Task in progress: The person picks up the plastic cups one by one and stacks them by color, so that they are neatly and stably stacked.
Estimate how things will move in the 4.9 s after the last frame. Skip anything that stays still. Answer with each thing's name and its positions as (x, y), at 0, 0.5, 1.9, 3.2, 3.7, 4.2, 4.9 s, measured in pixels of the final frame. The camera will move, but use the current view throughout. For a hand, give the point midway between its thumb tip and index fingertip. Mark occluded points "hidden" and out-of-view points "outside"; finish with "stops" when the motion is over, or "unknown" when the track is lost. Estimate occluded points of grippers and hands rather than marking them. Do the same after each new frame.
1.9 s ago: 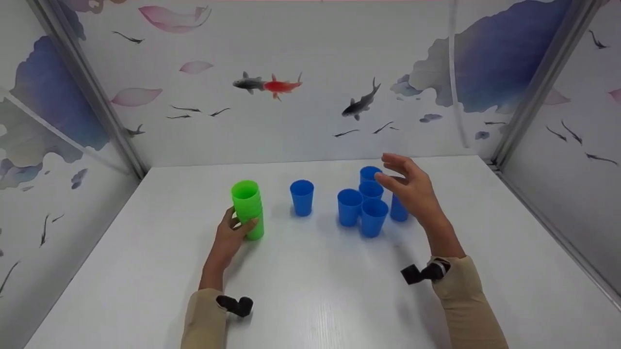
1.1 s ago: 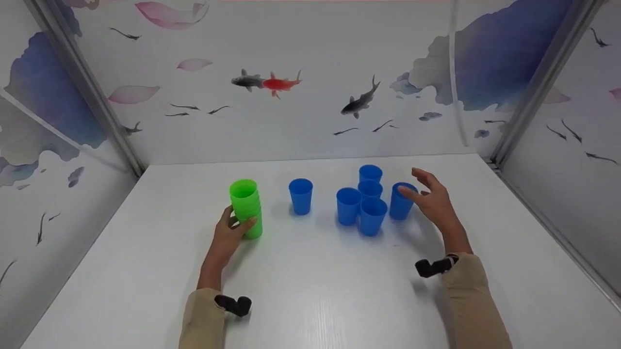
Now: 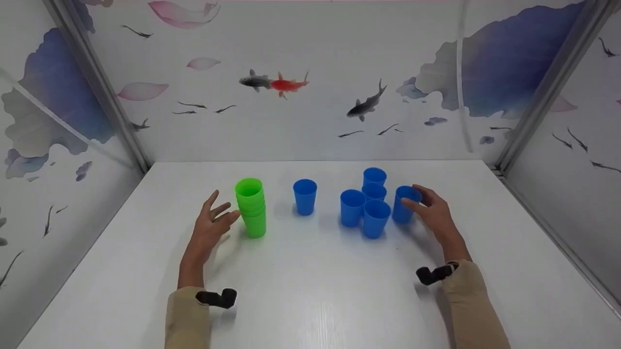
left hand: (233, 201) (227, 183) (314, 208) (305, 195) (309, 193) stops

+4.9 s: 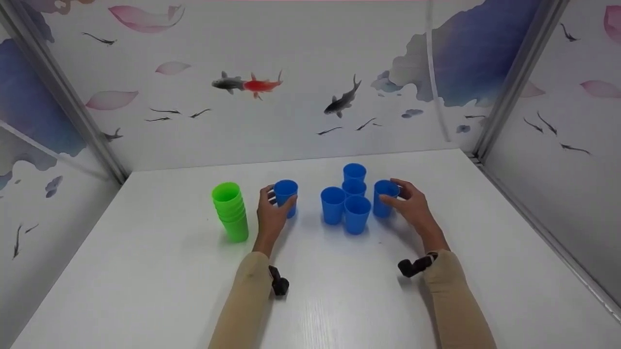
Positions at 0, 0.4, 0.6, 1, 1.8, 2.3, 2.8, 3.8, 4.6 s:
blue plastic cup: (286, 197) (287, 187) (289, 180) (302, 169) (334, 158) (356, 164) (376, 168) (386, 174) (386, 189)
left hand: (290, 191) (290, 181) (293, 173) (305, 160) (337, 150) (358, 155) (378, 159) (388, 166) (384, 169)

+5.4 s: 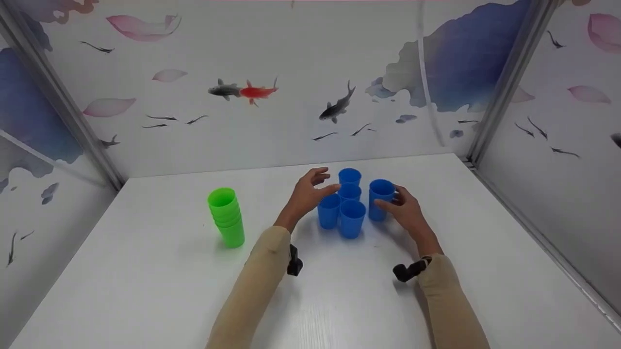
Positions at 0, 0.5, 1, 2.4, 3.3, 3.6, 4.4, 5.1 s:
blue plastic cup: (328, 211) (328, 211) (328, 211) (328, 210) (322, 197) (319, 185) (328, 167) (362, 170)
left hand: (338, 178) (333, 191) (334, 202) (332, 201) (327, 188) (324, 176) (332, 157) (367, 160)

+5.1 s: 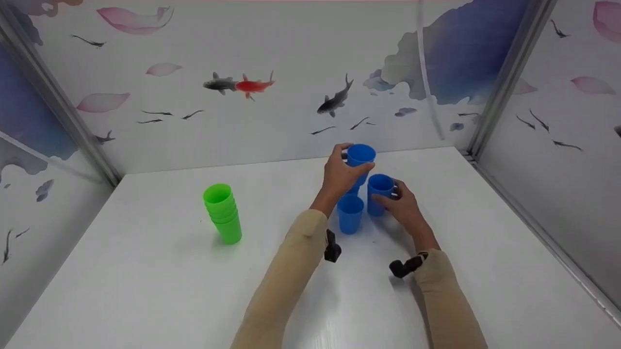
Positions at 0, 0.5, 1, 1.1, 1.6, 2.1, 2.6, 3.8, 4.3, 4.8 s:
blue plastic cup: (360, 165) (377, 165) (384, 170) (382, 178) (381, 185) stops
left hand: (365, 154) (381, 155) (387, 160) (384, 162) (371, 166) (364, 171) (354, 179) (351, 200) (354, 204) (355, 204)

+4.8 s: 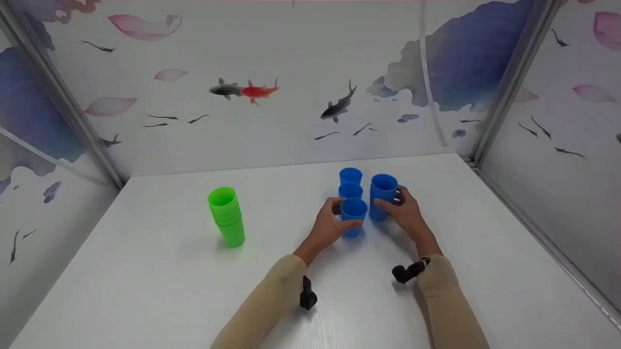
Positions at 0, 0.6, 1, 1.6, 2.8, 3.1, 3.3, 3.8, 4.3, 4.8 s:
blue plastic cup: (353, 218) (350, 207) (355, 197) (363, 174) (381, 167) (384, 169) (382, 168) (386, 177) (384, 185) (384, 185)
left hand: (358, 209) (355, 199) (360, 188) (368, 165) (384, 157) (387, 160) (386, 159) (387, 161) (366, 164) (344, 175)

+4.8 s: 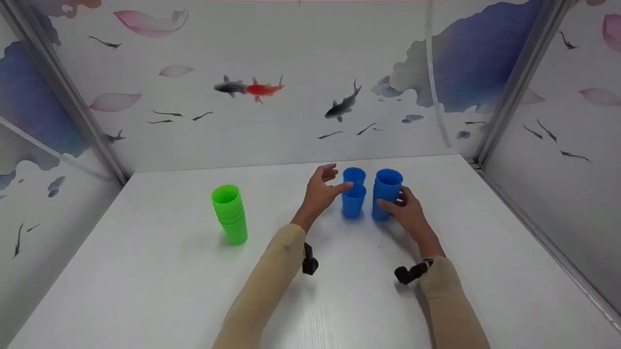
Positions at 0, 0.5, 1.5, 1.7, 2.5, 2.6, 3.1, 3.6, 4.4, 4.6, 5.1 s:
blue plastic cup: (353, 202) (353, 202) (354, 200) (354, 200) (352, 198) (351, 196) (347, 183) (356, 170) (383, 159) (388, 163) (392, 169)
left hand: (348, 175) (349, 189) (357, 190) (358, 189) (355, 185) (355, 184) (352, 170) (361, 156) (388, 146) (392, 149) (397, 154)

